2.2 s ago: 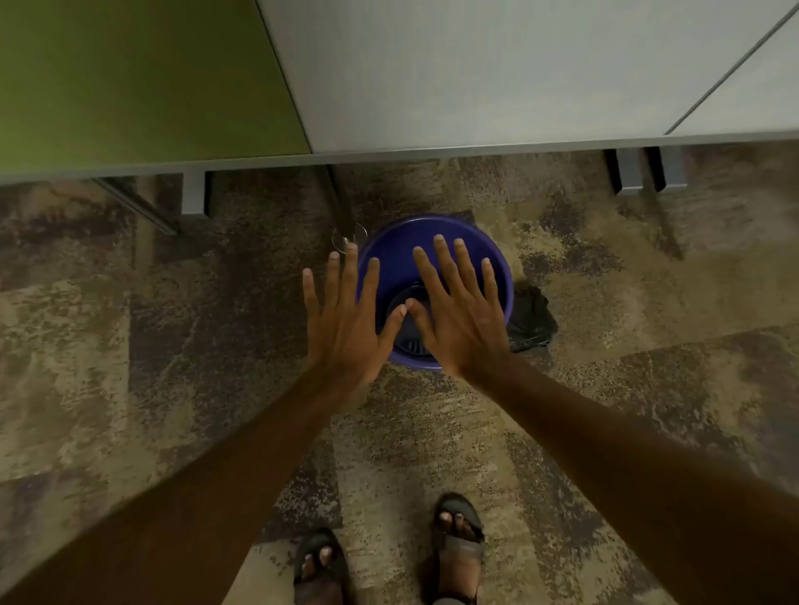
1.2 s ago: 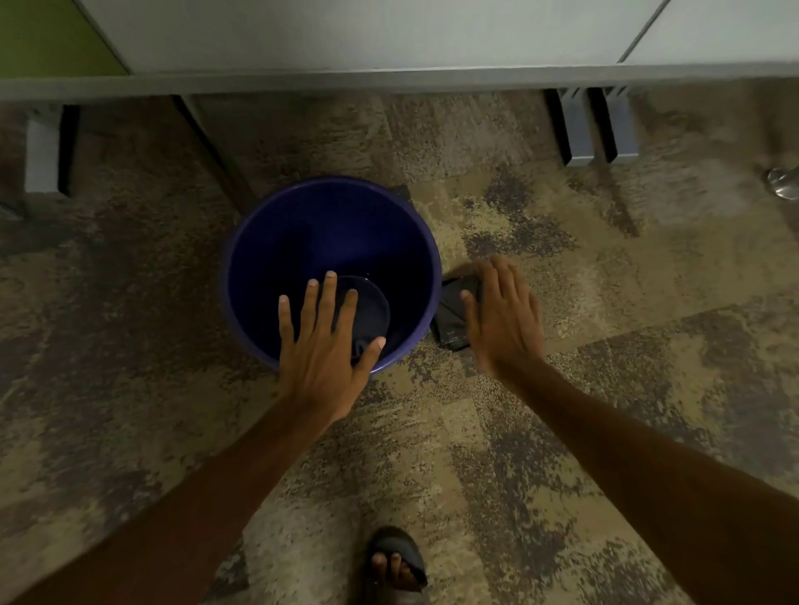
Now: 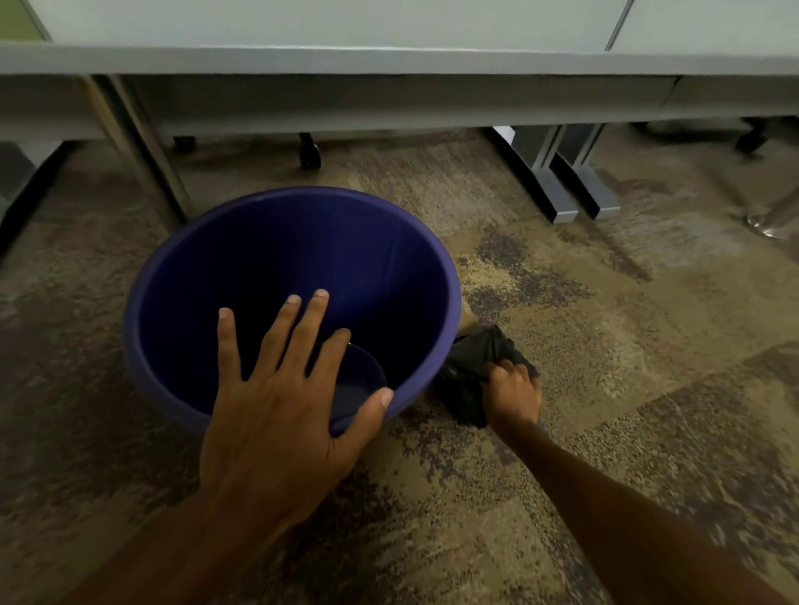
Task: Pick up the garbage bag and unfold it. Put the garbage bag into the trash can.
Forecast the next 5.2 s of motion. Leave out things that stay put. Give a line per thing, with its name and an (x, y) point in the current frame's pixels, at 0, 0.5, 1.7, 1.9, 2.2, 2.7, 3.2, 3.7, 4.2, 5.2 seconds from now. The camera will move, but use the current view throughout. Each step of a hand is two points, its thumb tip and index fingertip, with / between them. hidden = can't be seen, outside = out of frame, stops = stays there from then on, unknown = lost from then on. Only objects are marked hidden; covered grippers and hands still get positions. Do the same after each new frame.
black garbage bag: (481, 368) (509, 344) (707, 241) outside outside hidden hidden hidden hidden outside
left hand: (383, 384)/(340, 345) (380, 388)/(338, 362) outside unknown
right hand: (488, 379)/(487, 370) (543, 280)/(532, 274) outside outside unknown

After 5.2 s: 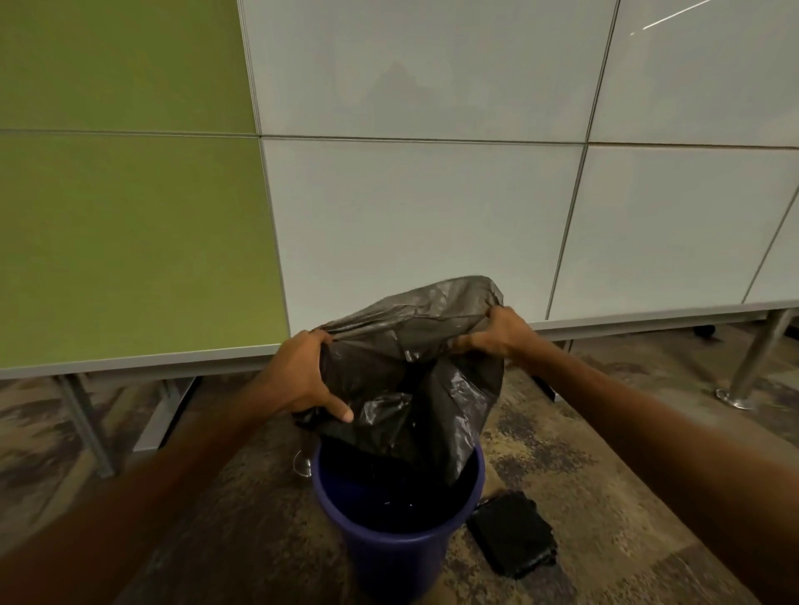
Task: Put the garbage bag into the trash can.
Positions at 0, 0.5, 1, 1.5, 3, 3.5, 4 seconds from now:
black garbage bag: (409, 384) (417, 404) (409, 449) (404, 461) (398, 462) (400, 461) (403, 467)
left hand: (356, 415)/(331, 338) (324, 366)/(331, 364) (316, 454)/(322, 385) (320, 459)/(325, 425) (301, 480)/(309, 471) (317, 511)/(297, 480) (322, 522)/(329, 513)
right hand: (447, 344)/(472, 329) (482, 390)/(463, 353) (492, 432)/(470, 371) (462, 419)/(455, 397) (468, 461)/(478, 458) (498, 495)/(497, 495) (493, 473)/(479, 487)

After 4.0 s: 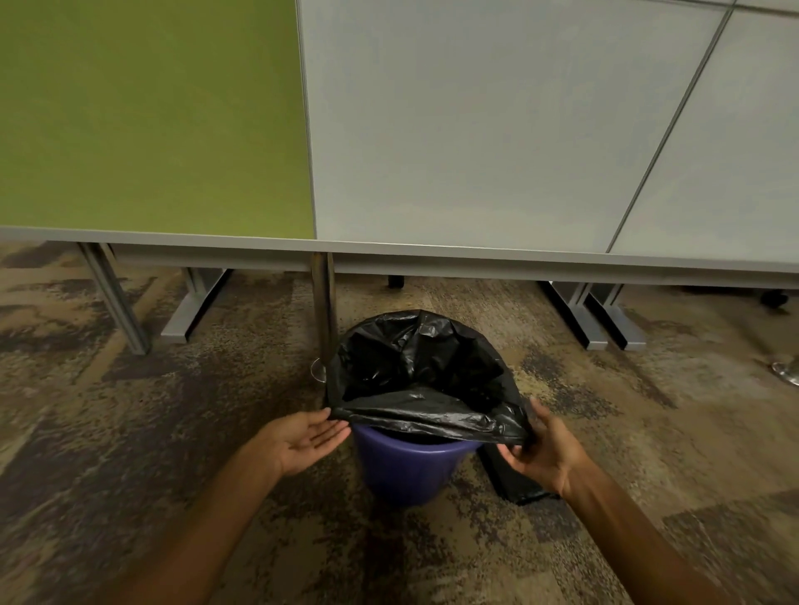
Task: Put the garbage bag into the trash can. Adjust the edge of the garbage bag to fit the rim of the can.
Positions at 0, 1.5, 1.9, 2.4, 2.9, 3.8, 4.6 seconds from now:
black garbage bag: (424, 380) (422, 400) (430, 407) (427, 398) (420, 388) stops
left hand: (334, 420)/(342, 413) (352, 404)/(329, 390) (354, 414)/(340, 403) (355, 406)/(341, 396) (366, 389)/(349, 388) (358, 401)/(352, 404) (345, 404)/(331, 433)
right hand: (522, 401)/(504, 413) (397, 394)/(391, 388) (393, 453)/(376, 403) (394, 428)/(386, 404) (505, 363)/(504, 359) (491, 400)/(489, 405) (510, 414)/(512, 424)

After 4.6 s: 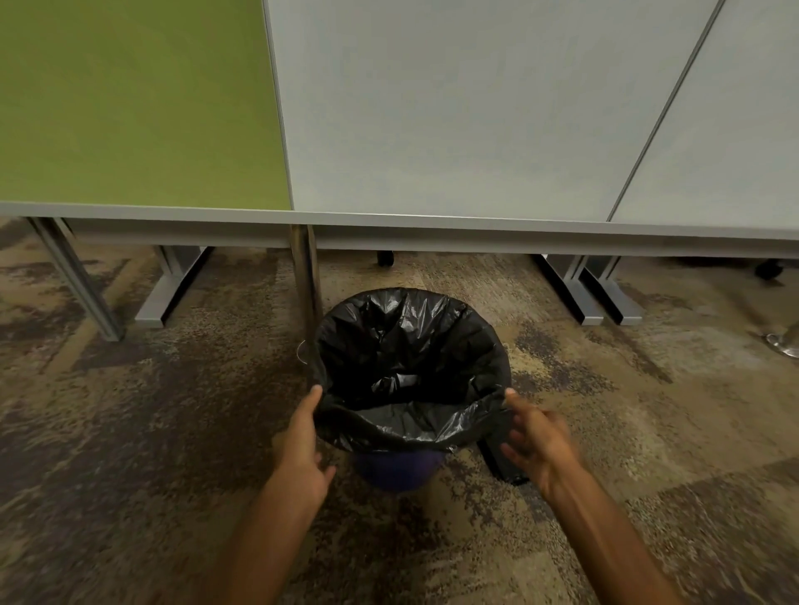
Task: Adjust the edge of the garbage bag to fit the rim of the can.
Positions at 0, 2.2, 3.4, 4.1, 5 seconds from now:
purple plastic trash can: (407, 397) (407, 397) (407, 397) (408, 389) (410, 312)
black garbage bag: (409, 371) (410, 375) (410, 367) (411, 368) (409, 323)
left hand: (327, 389)/(314, 420) (323, 293)/(320, 305) (337, 350)/(307, 361) (331, 387)/(324, 384) (315, 353)/(295, 356)
right hand: (506, 394)/(509, 404) (466, 272)/(470, 297) (489, 345)/(512, 342) (489, 394)/(483, 386) (499, 355)/(495, 344)

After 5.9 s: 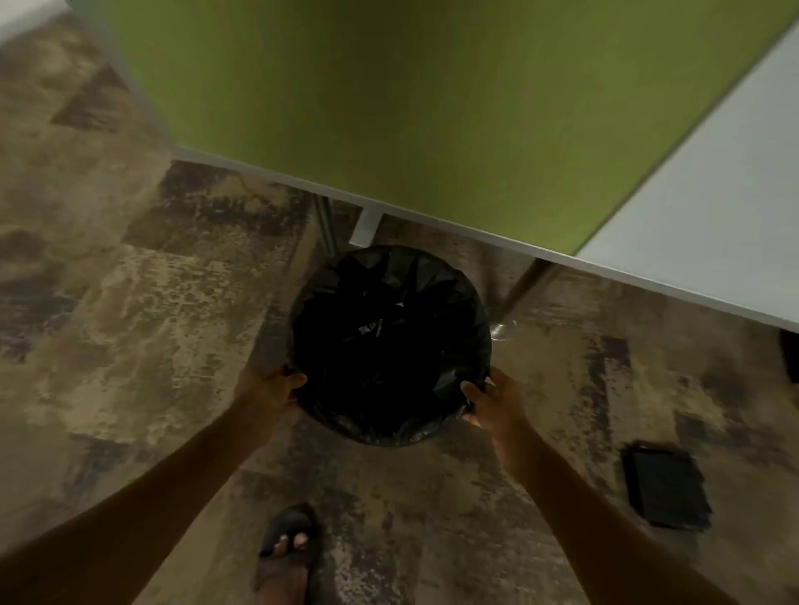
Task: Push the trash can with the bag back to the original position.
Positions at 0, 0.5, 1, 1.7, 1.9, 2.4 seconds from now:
purple plastic trash can: (390, 346) (319, 290) stops
black garbage bag: (390, 343) (316, 286) stops
left hand: (309, 381)/(303, 372) (245, 310)/(243, 307) (247, 309)/(245, 309) (255, 300)/(247, 316) (256, 301)/(224, 311) (305, 294)/(279, 278)
right hand: (465, 388)/(467, 371) (380, 320)/(385, 310) (374, 317)/(384, 309) (389, 302)/(386, 320) (396, 300)/(418, 310) (359, 293)/(394, 273)

